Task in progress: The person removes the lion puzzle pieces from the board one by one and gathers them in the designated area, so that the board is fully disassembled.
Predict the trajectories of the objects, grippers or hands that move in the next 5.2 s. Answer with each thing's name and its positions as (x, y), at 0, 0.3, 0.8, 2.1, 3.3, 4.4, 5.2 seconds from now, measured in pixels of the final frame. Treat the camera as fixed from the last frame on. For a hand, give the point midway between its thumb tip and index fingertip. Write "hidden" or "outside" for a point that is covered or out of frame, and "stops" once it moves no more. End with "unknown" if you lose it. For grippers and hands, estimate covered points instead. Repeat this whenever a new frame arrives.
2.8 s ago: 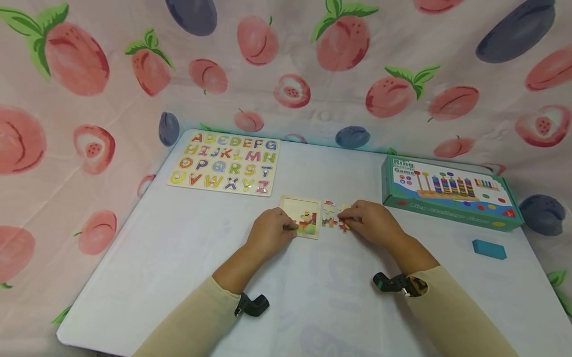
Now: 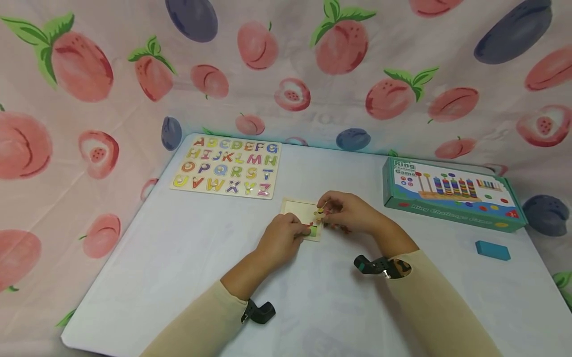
yellow lion-face puzzle piece: (319, 215) (331, 216) (350, 222) (359, 226) hidden (358, 227) (358, 227)
left hand: (308, 235) (308, 234) (309, 235) (308, 235) (291, 235) (285, 223) (285, 223)
right hand: (322, 214) (335, 216) (354, 221) (362, 225) (318, 217) (289, 222) (291, 223)

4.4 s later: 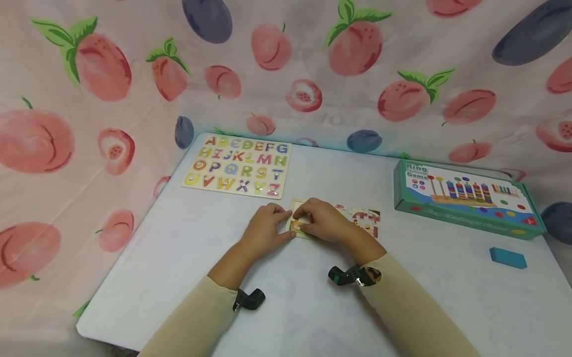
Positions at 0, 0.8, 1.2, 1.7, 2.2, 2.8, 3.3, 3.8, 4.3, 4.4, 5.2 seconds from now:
orange and green corner puzzle piece: (297, 226) (297, 226) (296, 224) (296, 224) (299, 221) (322, 223) (337, 233) (337, 238) (336, 240) (336, 240) hidden
left hand: (294, 223) (294, 224) (295, 224) (295, 223) (295, 223) (295, 223) (295, 223) (295, 224) (295, 225) (295, 226) (307, 228)
right hand: (298, 223) (300, 224) (300, 223) (299, 221) (302, 217) (324, 220) (338, 229) (337, 234) (336, 236) (337, 235) (311, 224)

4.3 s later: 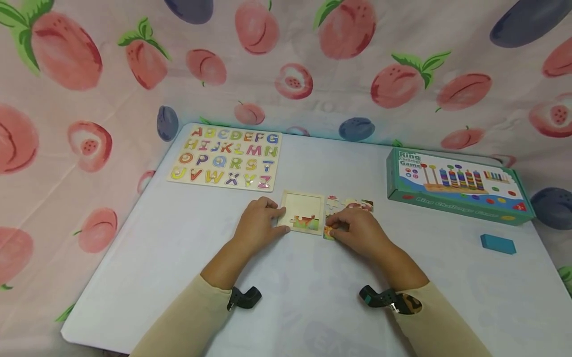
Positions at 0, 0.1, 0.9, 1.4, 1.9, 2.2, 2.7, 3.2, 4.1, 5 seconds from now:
green and brown edge puzzle piece: (299, 222) (299, 222) (300, 222) (301, 223) (300, 222) (300, 221) (300, 221) (308, 219) (338, 226) (345, 234)
left hand: (287, 219) (287, 220) (300, 221) stops
right hand: (330, 229) (330, 228) (304, 218) (303, 218) (303, 218) (303, 217) (302, 218) (308, 213) (339, 221) (346, 233)

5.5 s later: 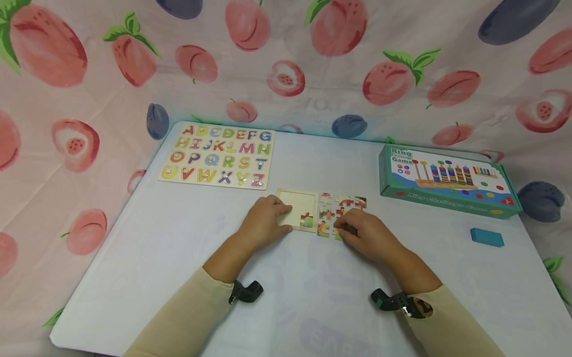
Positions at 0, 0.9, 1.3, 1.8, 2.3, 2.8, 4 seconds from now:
green and red corner puzzle piece: (307, 221) (307, 221) (307, 222) (307, 222) (308, 221) (307, 220) (354, 231)
left hand: (292, 218) (300, 220) (306, 222) stops
right hand: (339, 231) (327, 218) (313, 217) (308, 220) (309, 221) (307, 220) (354, 227)

